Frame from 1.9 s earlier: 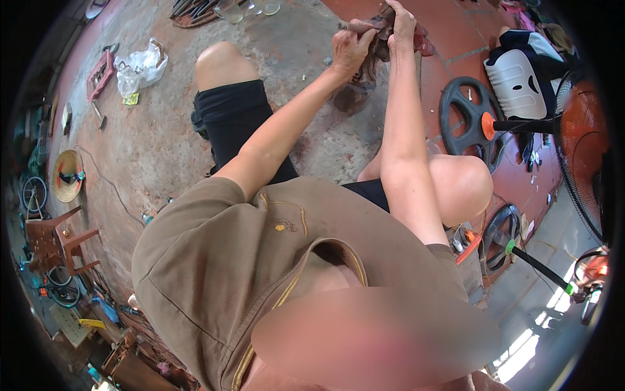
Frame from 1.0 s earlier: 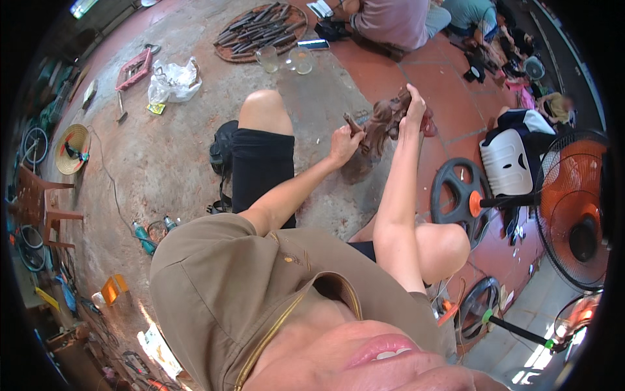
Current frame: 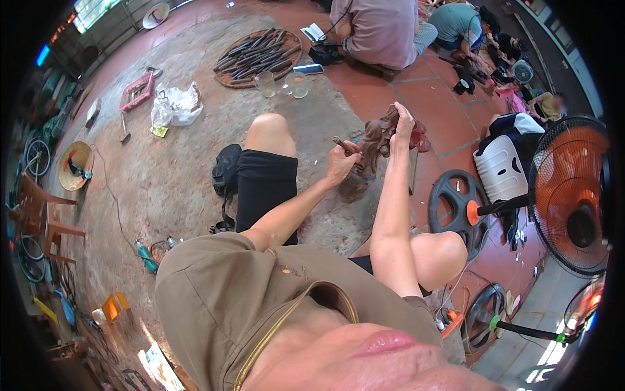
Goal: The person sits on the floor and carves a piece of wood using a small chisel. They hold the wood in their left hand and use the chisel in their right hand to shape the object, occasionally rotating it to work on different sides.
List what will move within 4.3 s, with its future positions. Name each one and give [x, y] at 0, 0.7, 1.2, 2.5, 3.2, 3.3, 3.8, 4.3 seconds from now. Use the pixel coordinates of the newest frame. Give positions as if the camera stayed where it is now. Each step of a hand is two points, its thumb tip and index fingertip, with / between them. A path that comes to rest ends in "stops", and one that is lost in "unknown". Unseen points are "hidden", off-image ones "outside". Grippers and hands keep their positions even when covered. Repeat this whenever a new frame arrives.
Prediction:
small wooden-handled chisel: [345, 147] [345, 144] [342, 142] [351, 153] [363, 135] [360, 143] [366, 131] [363, 136]
left hand: [359, 154]/[356, 150] [361, 152]/[357, 149] [358, 151]/[356, 149] [365, 158]/[361, 159] [383, 139]/[380, 139] [378, 147]/[375, 148] [386, 136]/[383, 134] [378, 140]/[376, 138]

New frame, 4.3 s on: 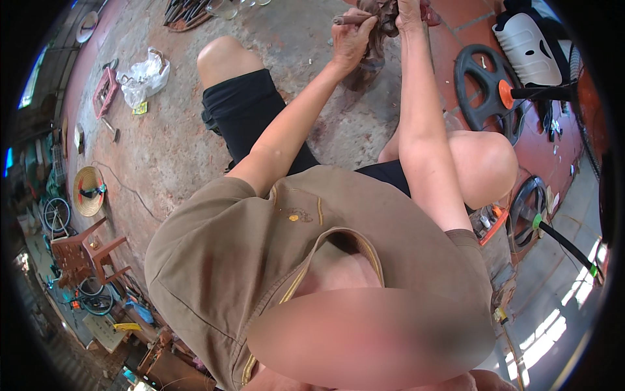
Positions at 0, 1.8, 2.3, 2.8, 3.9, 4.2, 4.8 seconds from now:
small wooden-handled chisel: [352, 20] [351, 28] [347, 24] [341, 24] [327, 30] [320, 25] [330, 40]
left hand: [373, 19]/[369, 17] [368, 26]/[362, 25] [368, 24]/[363, 21] [363, 26]/[357, 23] [347, 26]/[349, 34] [345, 28]/[347, 34] [348, 43]/[344, 52]

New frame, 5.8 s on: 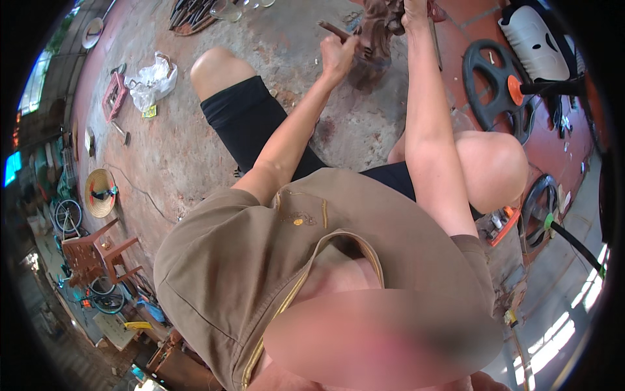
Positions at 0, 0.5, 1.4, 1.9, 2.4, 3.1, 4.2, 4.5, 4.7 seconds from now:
small wooden-handled chisel: [339, 32] [339, 31] [359, 40] [353, 45] [349, 42] [344, 33] [353, 40] [363, 24] [343, 43]
left hand: [359, 39]/[356, 42] [361, 36]/[358, 37] [370, 46]/[367, 44] [371, 45]/[366, 43] [369, 43]/[367, 40] [370, 37]/[369, 35] [363, 42]/[357, 42] [386, 26]/[382, 22] [370, 42]/[367, 40]

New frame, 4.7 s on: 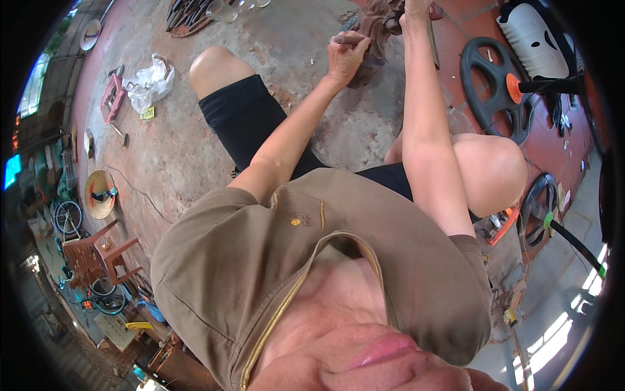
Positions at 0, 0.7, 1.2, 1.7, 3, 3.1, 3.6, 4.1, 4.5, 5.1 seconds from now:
carved wooden statue: [375, 29] [391, 32] [377, 32] [379, 34] [376, 34] [372, 37] [369, 35] [370, 34] [363, 30] [362, 30]
small wooden-handled chisel: [350, 40] [374, 44] [367, 48] [356, 46] [346, 32] [341, 25] [339, 25] [338, 23] [342, 28] [339, 20]
left hand: [378, 42]/[375, 39] [387, 48]/[384, 47] [387, 56]/[382, 56] [378, 48]/[377, 45] [370, 35]/[369, 34] [364, 27]/[363, 24] [362, 27]/[362, 27] [360, 24]/[361, 24] [353, 33]/[351, 31] [354, 29]/[353, 25]

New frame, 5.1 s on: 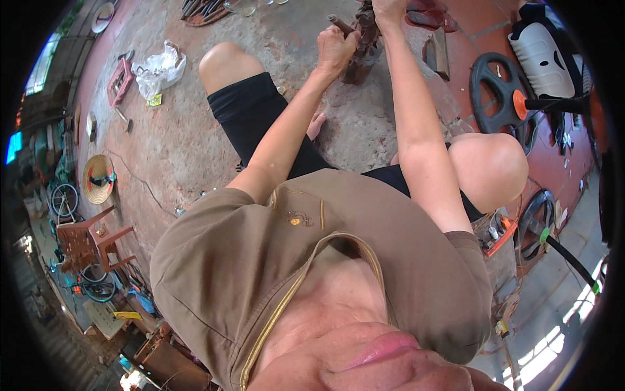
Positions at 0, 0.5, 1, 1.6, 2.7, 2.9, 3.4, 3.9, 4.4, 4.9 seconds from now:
small wooden-handled chisel: [343, 25] [335, 28] [335, 26] [346, 34] [348, 37] [338, 26] [336, 30] [334, 30] [334, 36] [331, 37]
left hand: [358, 34]/[356, 30] [357, 34]/[355, 32] [358, 32]/[357, 32] [366, 37]/[363, 33] [363, 35]/[360, 32] [358, 32]/[357, 29] [355, 30]/[354, 28] [350, 38]/[344, 39] [344, 44]/[343, 43] [345, 40]/[344, 38]

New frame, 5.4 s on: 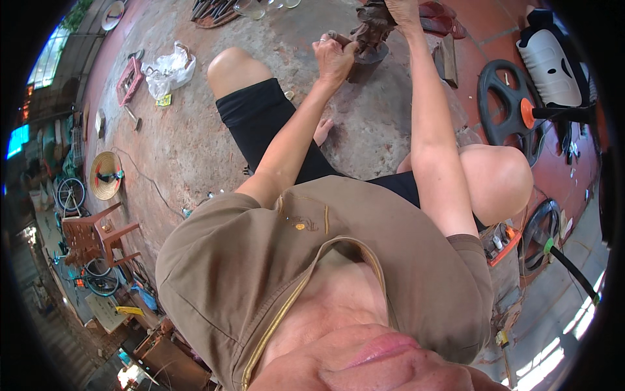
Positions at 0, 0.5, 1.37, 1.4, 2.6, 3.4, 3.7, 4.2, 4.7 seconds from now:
carved wooden statue: [371, 35] [371, 35] [400, 50] stops
small wooden-handled chisel: [343, 40] [324, 39] [364, 35] [366, 34] [375, 42] [378, 36] [367, 32] stops
left hand: [353, 42]/[351, 41] [346, 36]/[349, 36] [387, 35]/[386, 32] [389, 34]/[388, 30] [394, 44]/[395, 41] [395, 40]/[392, 39] [395, 34]/[393, 35] [395, 35]/[393, 39] [394, 33]/[387, 35]

